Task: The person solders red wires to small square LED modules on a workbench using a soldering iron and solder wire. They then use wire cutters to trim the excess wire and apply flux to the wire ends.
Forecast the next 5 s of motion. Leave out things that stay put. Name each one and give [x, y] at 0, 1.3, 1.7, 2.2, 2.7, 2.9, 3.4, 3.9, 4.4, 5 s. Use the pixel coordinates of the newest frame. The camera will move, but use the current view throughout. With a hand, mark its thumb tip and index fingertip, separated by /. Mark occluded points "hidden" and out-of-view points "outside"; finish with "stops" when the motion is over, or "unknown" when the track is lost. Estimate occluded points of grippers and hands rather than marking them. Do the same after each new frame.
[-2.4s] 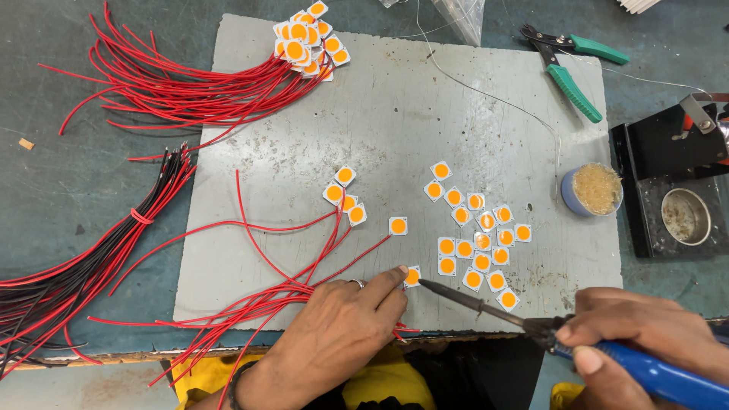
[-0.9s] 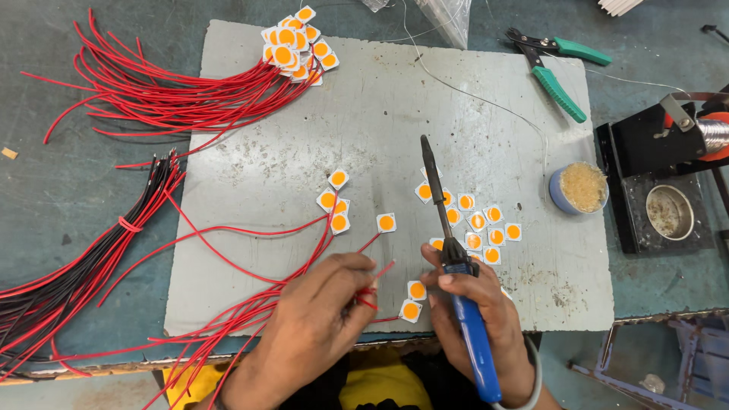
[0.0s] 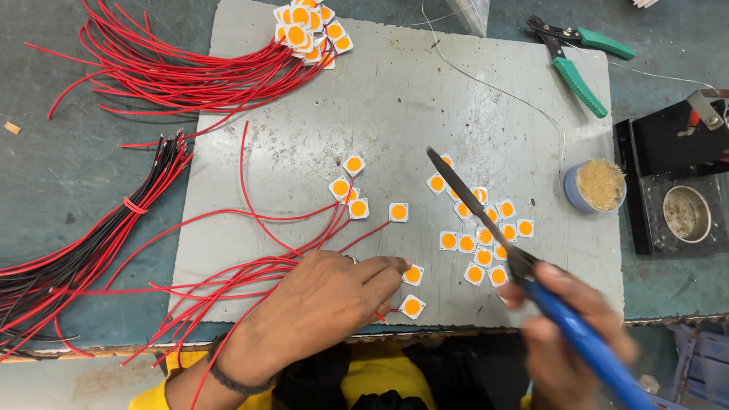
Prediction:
blue soldering iron: [541, 294] [554, 359] [562, 352] outside [690, 283] [688, 279] [696, 280] [551, 207] [464, 271] [458, 286]
handful of loose red wires: [233, 282] [231, 283] [233, 281] [242, 277] [248, 277] [236, 291] [240, 141] [247, 292] [229, 285] [239, 298]
square orange LED module: [412, 306] [412, 306] [412, 306] [412, 306] [419, 296] [415, 260] [393, 237] stops
square orange LED module: [412, 274] [415, 274] [415, 273] [404, 275] [409, 269] [398, 238] [347, 116] [357, 178] stops
square orange LED module: [475, 274] [475, 274] [475, 274] [475, 274] [475, 274] [475, 274] [475, 274] [475, 274] [422, 270] [416, 289]
square orange LED module: [399, 212] [399, 212] [399, 212] [399, 212] [399, 212] [389, 195] [356, 159] stops
left hand: [383, 304]/[392, 273] [387, 299]/[385, 284] [387, 300]/[385, 286] [372, 305]/[372, 297] [374, 290]/[376, 266] [366, 256]/[367, 237] [280, 146]/[276, 147] [412, 328]/[416, 309] [369, 290]/[370, 270] [386, 336]/[380, 321]
right hand: [538, 311]/[550, 274] [534, 347]/[531, 337] [547, 344]/[543, 334] outside [701, 278]/[707, 279] [693, 270]/[700, 273] [728, 292]/[722, 280] [525, 226]/[534, 193] [440, 280]/[445, 259] [428, 302]/[440, 275]

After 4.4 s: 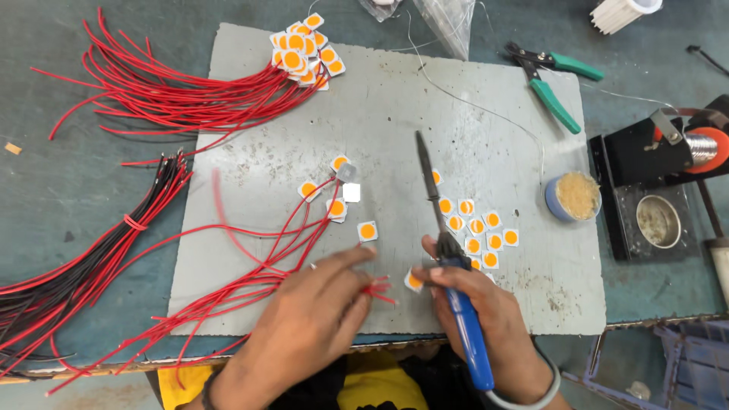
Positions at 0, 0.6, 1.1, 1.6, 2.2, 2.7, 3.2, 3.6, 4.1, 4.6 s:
blue soldering iron: [454, 279] [449, 294] [553, 312] [554, 371] [559, 375] [551, 376] [560, 373] [569, 342] [569, 366] [556, 367]
handful of loose red wires: [228, 298] [237, 312] stops
square orange LED module: [415, 280] [409, 299] stops
left hand: [364, 300]/[365, 281] [381, 345]/[375, 330] [379, 335]/[374, 321] stops
right hand: [432, 288]/[435, 268] [421, 311]/[432, 284] [580, 330]/[578, 296] [551, 366]/[550, 356] [550, 362]/[547, 351] [543, 366]/[540, 357] [559, 366]/[555, 354] [571, 338]/[567, 319] [567, 363]/[561, 348] [550, 363]/[543, 349]

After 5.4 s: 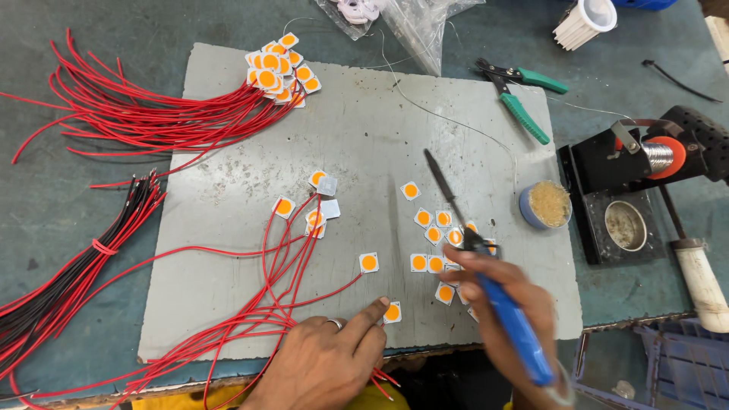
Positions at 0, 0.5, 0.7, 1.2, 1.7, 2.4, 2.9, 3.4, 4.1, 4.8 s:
blue soldering iron: [487, 279] [469, 295] [474, 292] [444, 292] [521, 310] [569, 373] [543, 364] [534, 367] [535, 367] [577, 330]
handful of loose red wires: [222, 336] [223, 341] [219, 341] [230, 343] stops
square orange LED module: [391, 312] [389, 269] [384, 260] [387, 249] stops
square orange LED module: [418, 263] [418, 263] [418, 263] [396, 291] [396, 292] [398, 304] stops
left hand: [363, 351]/[359, 341] [363, 315]/[365, 292] [359, 311]/[361, 290] [379, 332]/[381, 309] [389, 331]/[377, 327] [389, 339]/[376, 331] [390, 339]/[376, 335] [391, 342]/[377, 338] [388, 340]/[380, 336] [389, 346]/[380, 335]
right hand: [463, 287]/[464, 258] [440, 302]/[448, 281] [444, 304]/[458, 282] [426, 306]/[429, 283] [506, 329]/[519, 309] [577, 370]/[569, 353] [539, 361]/[536, 351] [526, 361]/[524, 353] [526, 364]/[522, 354] [597, 332]/[584, 307]

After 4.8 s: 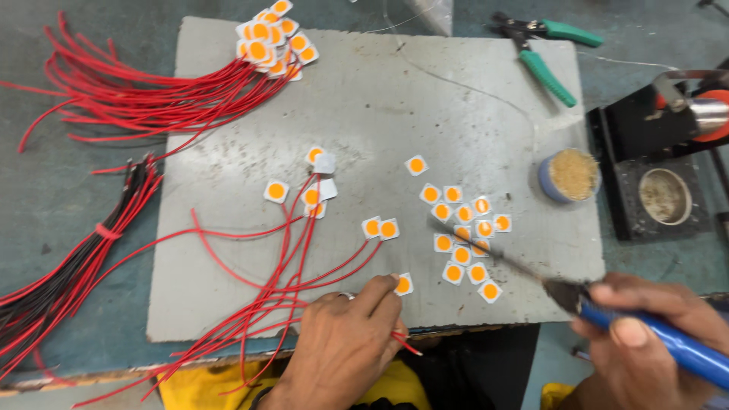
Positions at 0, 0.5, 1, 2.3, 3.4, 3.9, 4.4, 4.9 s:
blue soldering iron: [598, 313] [480, 286] [461, 278] [566, 353] [560, 358] [572, 354] [523, 262] [482, 264]
handful of loose red wires: [239, 325] [234, 333] [247, 335] [247, 323] [249, 319] [256, 318] [259, 315] [233, 336]
square orange LED module: [402, 285] [361, 218] [333, 192] stops
square orange LED module: [453, 272] [443, 272] [423, 281] [415, 281] [415, 281] [414, 282] [413, 282] [393, 212]
left hand: [395, 326]/[385, 316] [355, 287]/[349, 265] [380, 306]/[385, 287] [380, 312]/[382, 302] [384, 310]/[385, 301] [383, 311]/[384, 302] [384, 317]/[383, 303] [361, 264]/[363, 241]
right hand: [621, 316]/[608, 288] [471, 290]/[463, 282] [435, 288]/[445, 267] [568, 348]/[568, 335] [545, 353]/[548, 342] [572, 349]/[568, 337] [498, 262]/[500, 238] [456, 278]/[466, 255]

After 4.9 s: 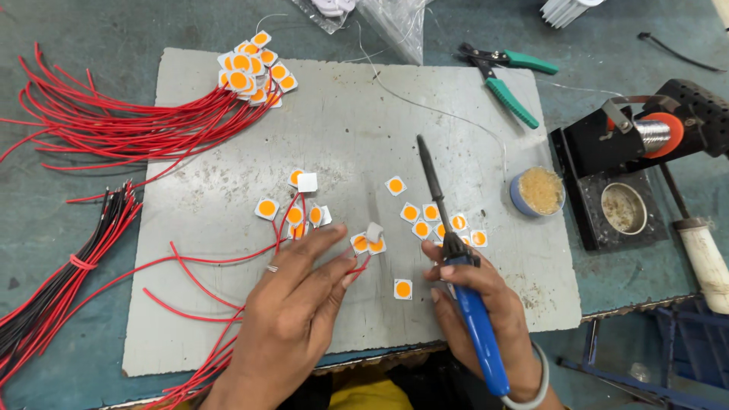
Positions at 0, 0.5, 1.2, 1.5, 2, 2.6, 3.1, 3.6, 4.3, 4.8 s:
blue soldering iron: [461, 279] [443, 288] [550, 316] [550, 346] [543, 343] [541, 352] [548, 354] [536, 347] [552, 344] [564, 343]
handful of loose red wires: [216, 364] [238, 345] [239, 351] [240, 348] [242, 348] stops
left hand: [345, 284]/[346, 262] [380, 328]/[375, 321] [372, 320]/[381, 299] [367, 318]/[371, 305] [368, 318]/[373, 305] [370, 316]/[373, 307] stops
right hand: [438, 294]/[446, 271] [421, 300]/[427, 278] [547, 320]/[576, 309] [557, 338]/[554, 319] [546, 344]/[541, 333] [533, 353]/[533, 343] [536, 351]/[538, 342] [527, 355]/[525, 335] [533, 354]/[531, 329] [565, 345]/[560, 325]

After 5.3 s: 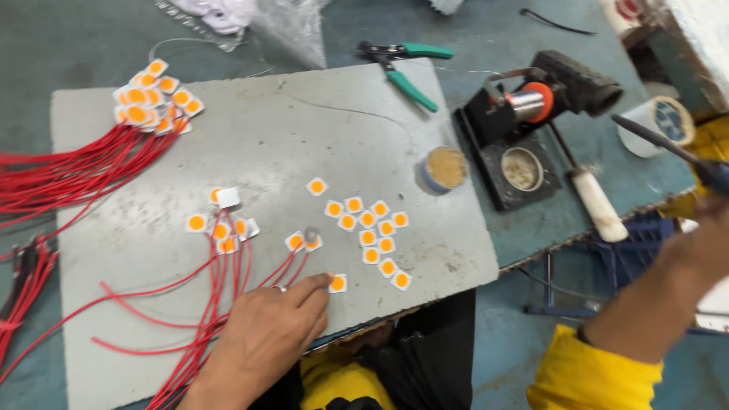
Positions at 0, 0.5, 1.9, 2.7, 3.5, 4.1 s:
tied bundle of red and black wires: [20, 294] [20, 294] [20, 294] outside [215, 325] [229, 355]
handful of loose red wires: [199, 347] [150, 406] hidden hidden hidden hidden
square orange LED module: [337, 282] [307, 259] hidden hidden hidden hidden
left hand: [317, 311]/[316, 297] [291, 281]/[228, 255] [22, 75]/[15, 78] [19, 325]/outside [213, 342]/[238, 317] [216, 358]/[261, 336]
right hand: [710, 181]/[700, 174] [589, 158]/[577, 156] [554, 203]/[549, 193] [331, 398]/[321, 392] [303, 307]/[288, 283] [263, 329]/[258, 314]

